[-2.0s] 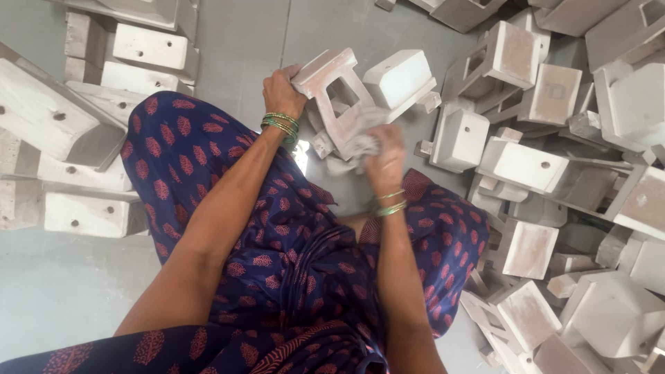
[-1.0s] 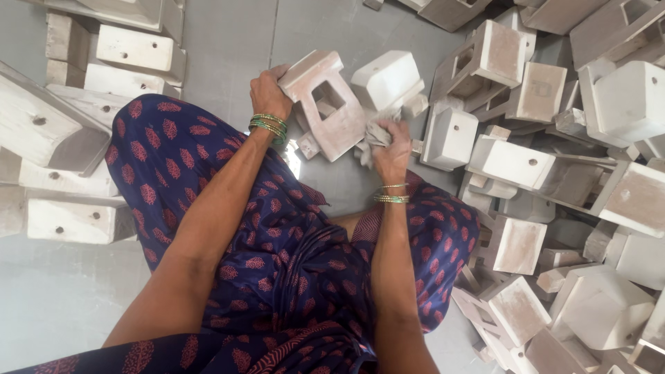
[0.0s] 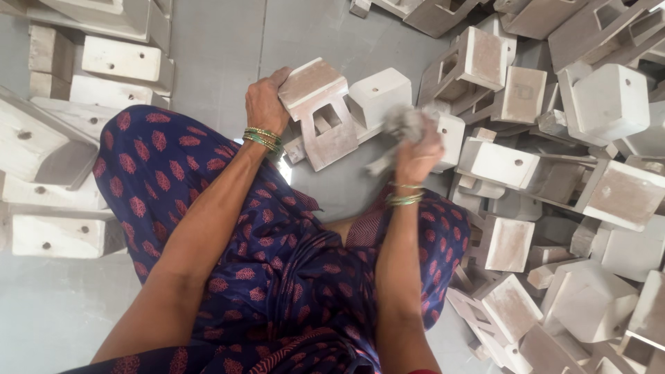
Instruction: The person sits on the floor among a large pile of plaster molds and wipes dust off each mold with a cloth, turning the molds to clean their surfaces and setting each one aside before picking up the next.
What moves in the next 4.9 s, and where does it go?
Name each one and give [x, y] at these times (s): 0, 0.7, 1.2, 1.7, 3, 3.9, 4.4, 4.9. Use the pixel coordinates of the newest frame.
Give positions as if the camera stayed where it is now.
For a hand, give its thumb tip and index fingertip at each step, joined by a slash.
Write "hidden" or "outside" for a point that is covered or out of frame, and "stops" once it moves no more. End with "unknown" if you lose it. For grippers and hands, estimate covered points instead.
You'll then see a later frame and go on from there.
white truck-shaped mold with windowed cab: [341, 111] [342, 112] [313, 79] [340, 82] [317, 84] stops
crumpled grey cloth: [403, 130] [386, 126] [346, 149] [367, 152] [372, 136] hidden hidden hidden
left hand: [288, 92]/[289, 69] [285, 89]/[288, 68] [262, 71]/[256, 45] [344, 145]/[343, 91] [333, 122]/[317, 84] stops
right hand: [404, 134]/[418, 116] [379, 143]/[386, 130] [348, 149]/[354, 135] [367, 142]/[378, 136] [365, 143]/[377, 126] [352, 132]/[352, 118] [348, 138]/[349, 123] [348, 138]/[350, 121]

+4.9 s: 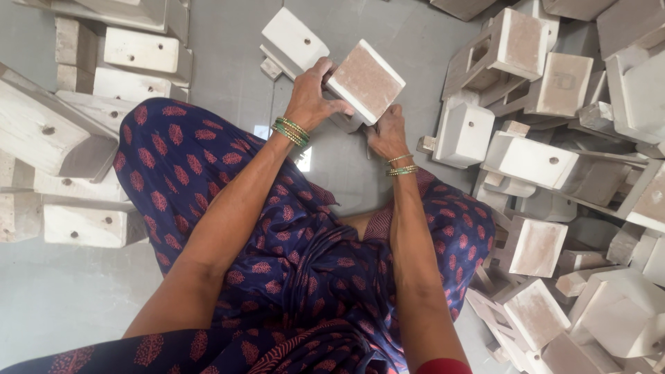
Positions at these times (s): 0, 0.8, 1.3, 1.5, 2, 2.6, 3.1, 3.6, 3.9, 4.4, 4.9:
crumpled grey cloth: hidden hidden [397, 138] [353, 139] [344, 138] [348, 140] [345, 137] [383, 130] [369, 130] [372, 132] [375, 133]
left hand: [357, 116]/[338, 76] [366, 113]/[337, 60] [366, 111]/[339, 69] [366, 110]/[335, 65] [367, 108]/[331, 60] [365, 111]/[335, 63] [367, 108]/[331, 57] [366, 110]/[338, 63] stops
right hand: [368, 128]/[370, 111] [373, 117]/[370, 99] [414, 131]/[419, 120] [351, 144]/[358, 125] [347, 143]/[355, 119] [357, 137]/[362, 131] [355, 133]/[360, 127] [391, 125]/[392, 102] [384, 136]/[373, 118] [387, 137]/[376, 119] [382, 116]/[381, 103]

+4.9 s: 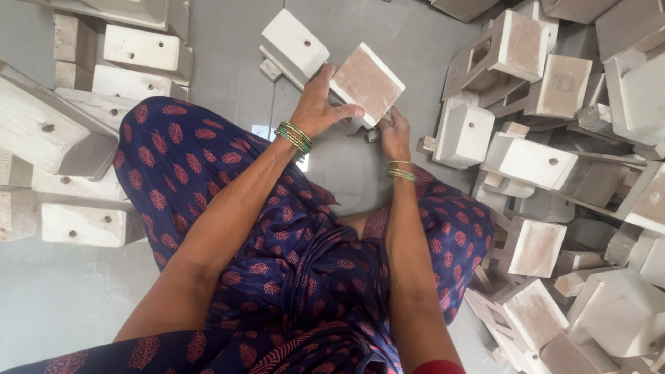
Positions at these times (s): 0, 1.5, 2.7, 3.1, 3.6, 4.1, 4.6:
white truck-shaped mold with windowed cab: [334, 72] [333, 73] [334, 72] [336, 72] [351, 94] [356, 98] [366, 88]
crumpled grey cloth: [374, 133] [409, 131] [412, 131] [395, 127] [441, 81] [371, 122] [415, 122]
left hand: [363, 117]/[335, 67] [367, 117]/[342, 68] [367, 116]/[341, 72] [369, 112]/[343, 76] [368, 123]/[359, 99] [342, 107]/[354, 88] [334, 122]/[318, 82]
right hand: [382, 117]/[381, 104] [365, 126]/[364, 106] [365, 127]/[369, 106] [381, 142]/[396, 121] [422, 102]/[439, 83] [399, 145]/[385, 121] [418, 116]/[439, 99]

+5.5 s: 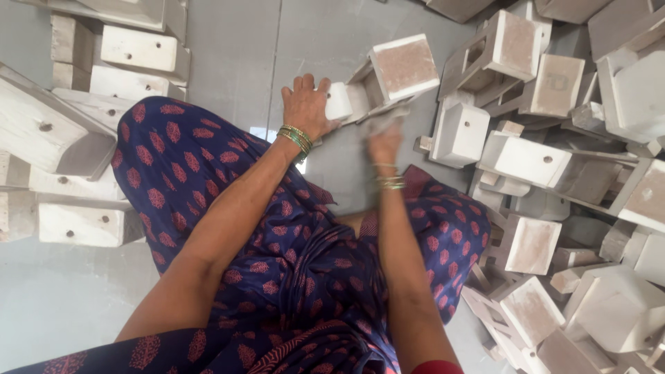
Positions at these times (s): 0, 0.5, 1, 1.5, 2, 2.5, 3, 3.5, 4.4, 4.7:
white truck-shaped mold with windowed cab: [369, 88] [371, 88] [371, 89] [370, 89] [370, 87] [369, 87] [371, 88] [369, 90] [378, 82] [390, 80]
crumpled grey cloth: [382, 121] [357, 84] [355, 72] hidden hidden hidden [353, 130] [346, 137] [310, 166] [348, 144]
left hand: [337, 124]/[327, 87] [340, 119]/[328, 92] [331, 124]/[330, 92] [337, 127]/[328, 93] [340, 126]/[330, 90] [338, 126]/[329, 89] [335, 117]/[328, 91] [326, 133]/[304, 98] [336, 123]/[312, 96] [348, 117]/[328, 86]
right hand: [366, 117]/[389, 107] [352, 113]/[357, 90] [352, 97]/[357, 93] [351, 94]/[354, 91] [353, 98]/[356, 93] [351, 93]/[356, 82] [338, 143]/[339, 127] [347, 137]/[361, 119] [306, 170]/[305, 162] [345, 146]/[353, 132]

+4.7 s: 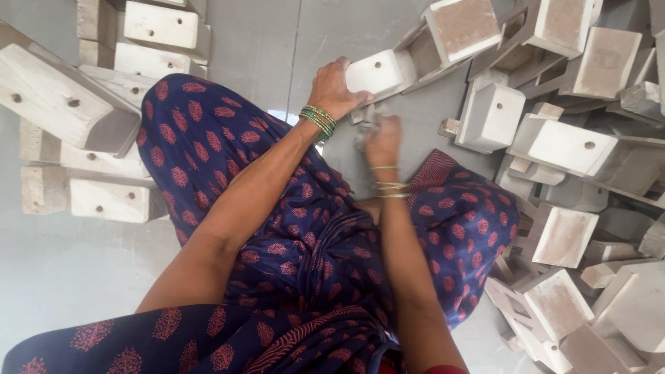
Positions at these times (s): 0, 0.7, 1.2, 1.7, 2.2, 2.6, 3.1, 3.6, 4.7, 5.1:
white truck-shaped mold with windowed cab: [416, 58] [416, 57] [415, 55] [415, 55] [413, 58] [415, 59] [414, 61] [416, 58] [343, 39] [363, 69]
crumpled grey cloth: [369, 127] [365, 117] [364, 138] [356, 115] [387, 91] [362, 92] [365, 83] [389, 114] [365, 72] [440, 111]
left hand: [370, 98]/[350, 66] [369, 95]/[350, 63] [361, 89]/[348, 57] [361, 89]/[348, 61] [339, 90]/[340, 66] [346, 100]/[345, 69] [341, 87]/[345, 71] [353, 57]/[346, 75] [315, 41]/outside [336, 99]/[344, 5]
right hand: [366, 128]/[374, 114] [366, 122]/[368, 107] [367, 132]/[369, 114] [338, 113]/[346, 101] [397, 96]/[393, 79] [371, 102]/[364, 73] [365, 89]/[362, 59] [412, 104]/[413, 90] [353, 106]/[353, 64] [457, 102]/[460, 91]

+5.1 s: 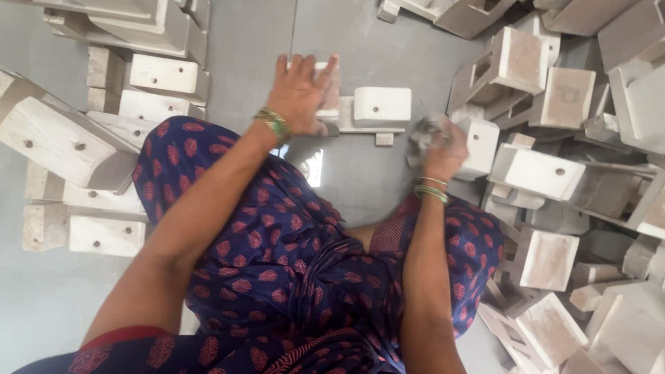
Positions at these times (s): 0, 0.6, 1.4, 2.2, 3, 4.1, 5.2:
white truck-shaped mold with windowed cab: [350, 106] [355, 112] [366, 117] [357, 117] [357, 107] [359, 111] [358, 122]
crumpled grey cloth: [426, 141] [386, 131] [430, 133] [393, 158] [387, 92] [458, 122] [421, 120]
left hand: [327, 133]/[330, 51] [343, 130]/[320, 65] [330, 104]/[312, 75] [312, 73]/[304, 84] [306, 72]/[304, 90] [300, 73]/[300, 88] [298, 73]/[294, 88]
right hand: [441, 133]/[443, 123] [366, 143]/[365, 131] [437, 128]/[438, 119] [423, 115]/[417, 129] [383, 109]/[382, 89] [471, 127]/[469, 129] [440, 115]/[435, 106]

